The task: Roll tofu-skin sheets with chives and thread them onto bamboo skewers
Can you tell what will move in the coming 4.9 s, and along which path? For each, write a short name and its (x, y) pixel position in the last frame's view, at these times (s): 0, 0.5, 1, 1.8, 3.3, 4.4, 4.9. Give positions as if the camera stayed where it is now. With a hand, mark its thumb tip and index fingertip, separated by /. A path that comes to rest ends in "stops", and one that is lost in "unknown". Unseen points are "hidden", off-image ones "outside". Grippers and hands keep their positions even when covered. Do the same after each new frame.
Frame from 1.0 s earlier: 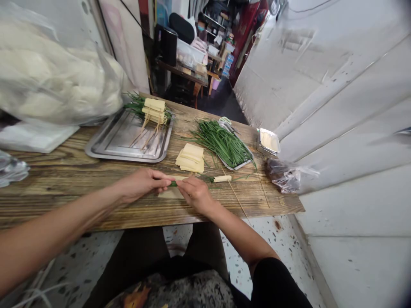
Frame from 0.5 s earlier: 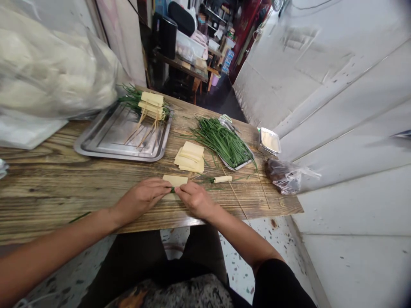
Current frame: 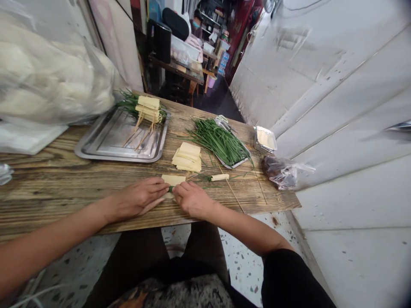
tofu-skin sheet: (173, 181) (175, 183) (176, 184) (182, 184) stops
right hand: (172, 199)/(176, 199) (171, 196)/(175, 194) (172, 191)/(171, 191) (171, 189)/(171, 192) (166, 190)/(172, 192) (168, 188)/(170, 191) (168, 189)/(168, 189)

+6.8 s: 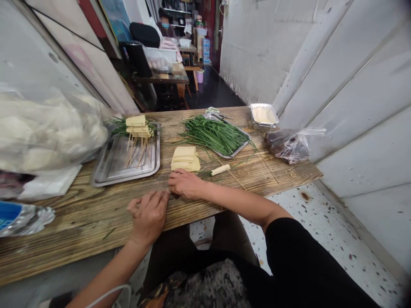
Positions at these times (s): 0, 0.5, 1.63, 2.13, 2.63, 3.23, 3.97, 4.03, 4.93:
tofu-skin sheet: (169, 189) (168, 188) (175, 182) stops
bamboo skewer with tofu-skin roll: (222, 169) (222, 169) (207, 180) (184, 197) (186, 197) (185, 199) (184, 198) (184, 199) (181, 197)
left hand: (165, 198)/(169, 193) (166, 192)/(168, 191) (168, 189)/(174, 187) unknown
right hand: (170, 192)/(175, 192) (172, 188)/(170, 186) (230, 198)/(226, 201) (207, 209)/(204, 213) (209, 210)/(205, 215) (209, 211)/(202, 216) (209, 209)/(205, 217) (208, 209)/(205, 217) (204, 209)/(201, 214)

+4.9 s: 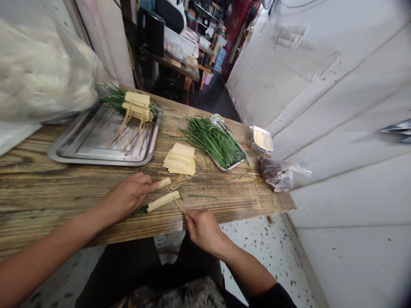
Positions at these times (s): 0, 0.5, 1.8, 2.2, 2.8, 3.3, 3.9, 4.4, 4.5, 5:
tofu-skin sheet: (164, 183) (163, 182) (242, 178) stops
bamboo skewer with tofu-skin roll: (166, 200) (162, 190) (245, 184) stops
tofu-skin sheet: hidden hidden (182, 152) (182, 152) (181, 150) (181, 150) (183, 144) (167, 204) (163, 198) (163, 198)
left hand: (151, 186)/(167, 185) (154, 186)/(162, 189) (143, 195)/(156, 179) (143, 195)/(156, 186) (146, 193)/(158, 187) (144, 193)/(158, 185) (143, 192)/(159, 182) (152, 207)/(163, 197) (150, 203)/(157, 195) (141, 200)/(150, 196)
right hand: (188, 219)/(182, 225) (178, 208)/(174, 212) unknown

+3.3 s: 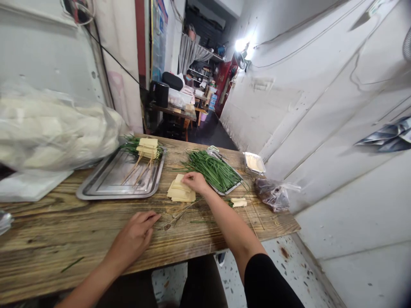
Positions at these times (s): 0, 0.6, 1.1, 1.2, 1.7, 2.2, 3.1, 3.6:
tofu-skin sheet: (182, 180) (183, 174) (175, 231) (175, 224) stops
left hand: (149, 223)/(161, 215) (148, 222)/(163, 212) (156, 236)/(166, 226) (154, 233)/(161, 225) (145, 231)/(154, 226) (147, 230)/(157, 223) (149, 231)/(155, 224) (151, 228)/(157, 222)
right hand: (183, 180)/(181, 180) (189, 171)/(184, 174) (174, 233)/(171, 233) (203, 200)/(200, 203) (224, 184)/(225, 184) (228, 180)/(227, 178) (219, 181)/(222, 178) (222, 180)/(225, 180)

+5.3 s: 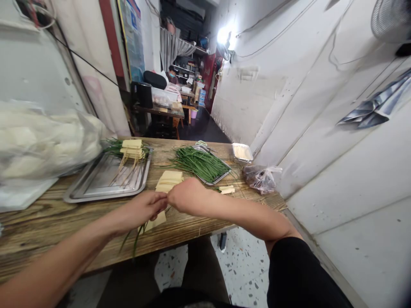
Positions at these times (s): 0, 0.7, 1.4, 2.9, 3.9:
bunch of chives: (145, 222) (155, 222) (158, 221) (161, 212) (149, 225)
left hand: (180, 202)/(167, 212) (176, 205)/(172, 215) (176, 214)/(167, 225) (166, 212)/(166, 220) (171, 206)/(166, 214)
right hand: (174, 200)/(174, 198) (186, 199)/(175, 182) (194, 187)/(191, 187) (229, 169)/(226, 172) (190, 194)/(183, 178)

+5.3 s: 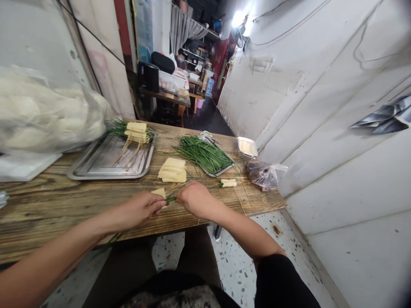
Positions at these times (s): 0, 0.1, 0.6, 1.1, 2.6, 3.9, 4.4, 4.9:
bunch of chives: (155, 207) (157, 203) (164, 192) (160, 200) (170, 204) (154, 206) (155, 190) (152, 187)
left hand: (173, 207)/(155, 215) (169, 206)/(157, 214) (165, 193)/(163, 200) (163, 191)/(164, 194) (172, 198)/(167, 205) (161, 206)/(156, 214) (150, 193)/(144, 207) (148, 182)/(158, 187)
right hand: (178, 200)/(181, 204) (178, 199)/(183, 202) (162, 193)/(159, 200) (159, 194)/(157, 193) (166, 199)/(170, 201) (165, 206)/(166, 208) (169, 191)/(170, 196) (156, 196)/(153, 201)

